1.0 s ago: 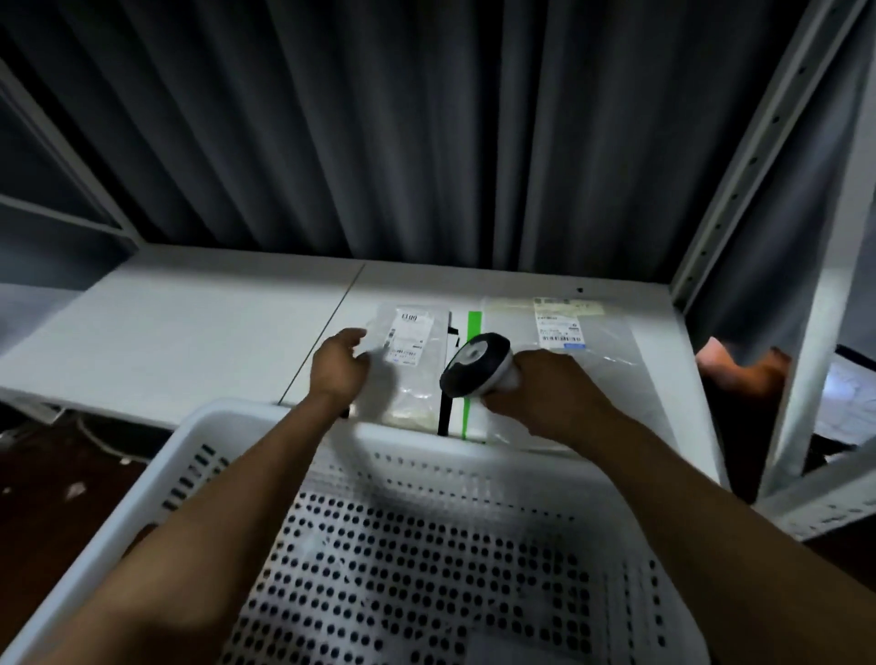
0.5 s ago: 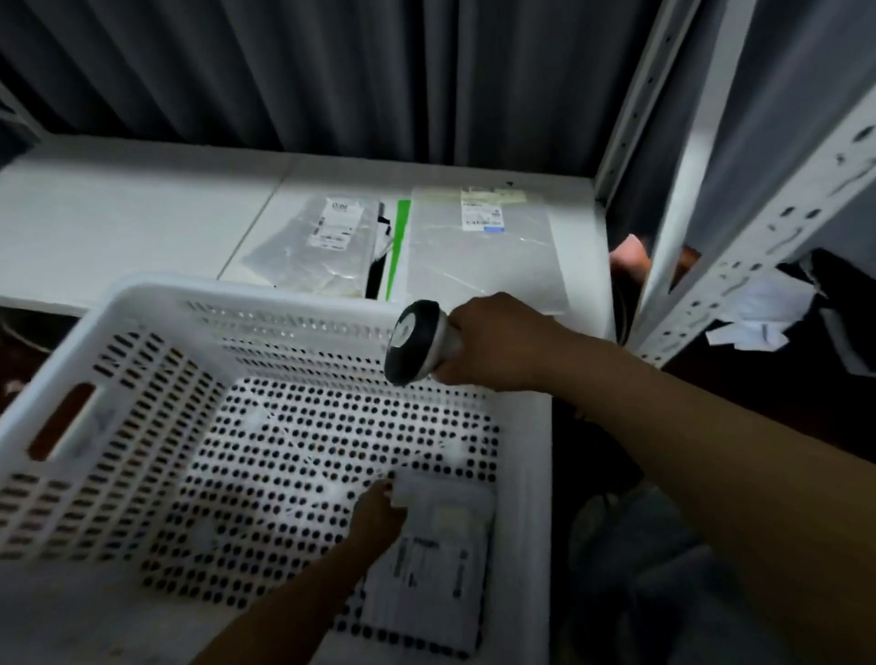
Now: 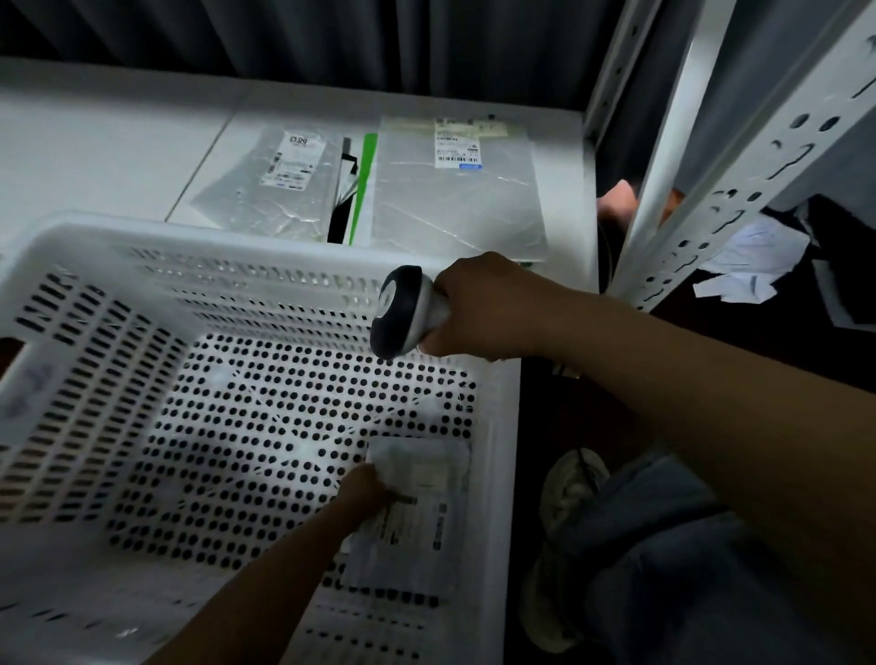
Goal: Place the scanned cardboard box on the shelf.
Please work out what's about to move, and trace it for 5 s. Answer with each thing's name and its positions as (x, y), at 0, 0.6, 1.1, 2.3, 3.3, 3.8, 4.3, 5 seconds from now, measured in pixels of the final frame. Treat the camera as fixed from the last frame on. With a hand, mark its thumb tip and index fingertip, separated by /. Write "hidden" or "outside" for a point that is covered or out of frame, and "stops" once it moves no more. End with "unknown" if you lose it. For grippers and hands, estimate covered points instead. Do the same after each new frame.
black and white barcode scanner: (408, 314) (366, 280) (340, 232) (387, 114) (337, 236) (396, 345) (379, 305) (338, 213)
pale blue-gray mailer with yellow tape: (408, 511) (281, 404) (206, 341) (256, 139) (281, 183) stops
small white padded mailer with blue sticker: hidden (395, 511) (395, 511) (395, 511) (395, 511) (397, 508) (400, 490) (189, 377)
left hand: (392, 484)/(389, 488) (240, 391)/(247, 383) (144, 366)/(146, 329) (180, 79)/(183, 68) (295, 334)/(288, 313) (384, 488)/(354, 452) (381, 471)/(389, 464) (145, 399)/(127, 355)
right hand: (422, 338)/(447, 326) (379, 325)/(402, 314) (349, 284)/(375, 300) (377, 141)/(401, 148) (338, 269)/(358, 266) (402, 371)/(423, 370) (383, 335)/(403, 333) (348, 280)/(381, 306)

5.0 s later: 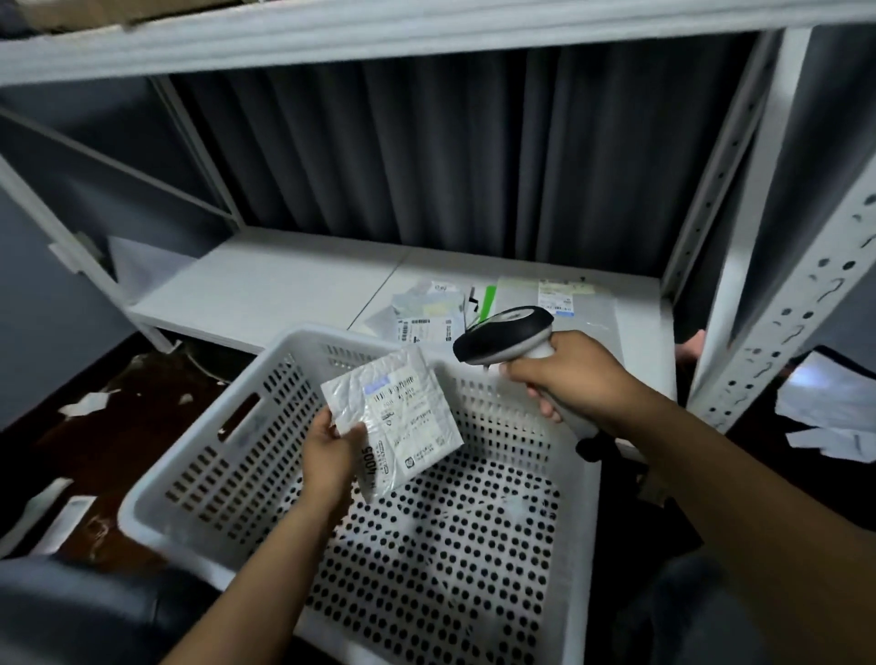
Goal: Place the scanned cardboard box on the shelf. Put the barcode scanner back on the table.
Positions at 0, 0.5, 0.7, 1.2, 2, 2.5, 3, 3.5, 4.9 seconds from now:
black and white barcode scanner: (508, 339) (504, 309) (499, 311) (517, 270) (502, 288) (526, 296) (578, 352) (701, 474) hidden
small white padded mailer with blue sticker: (393, 420) (398, 384) (398, 379) (420, 304) (429, 325) (429, 314) (412, 316) (412, 316) hidden
left hand: (361, 430)/(359, 403) (365, 392)/(363, 364) (364, 390)/(362, 364) (385, 304)/(384, 289) (430, 351)/(431, 318) (447, 324)/(444, 301) (483, 339)/(489, 309) (464, 384)/(482, 316) unknown
right hand: (506, 370)/(524, 384) (499, 338)/(518, 355) (496, 340)/(514, 355) (513, 289)/(527, 293) (500, 297)/(512, 304) (522, 308)/(536, 316) (572, 371)/(585, 379) (674, 547)/(729, 555) unknown

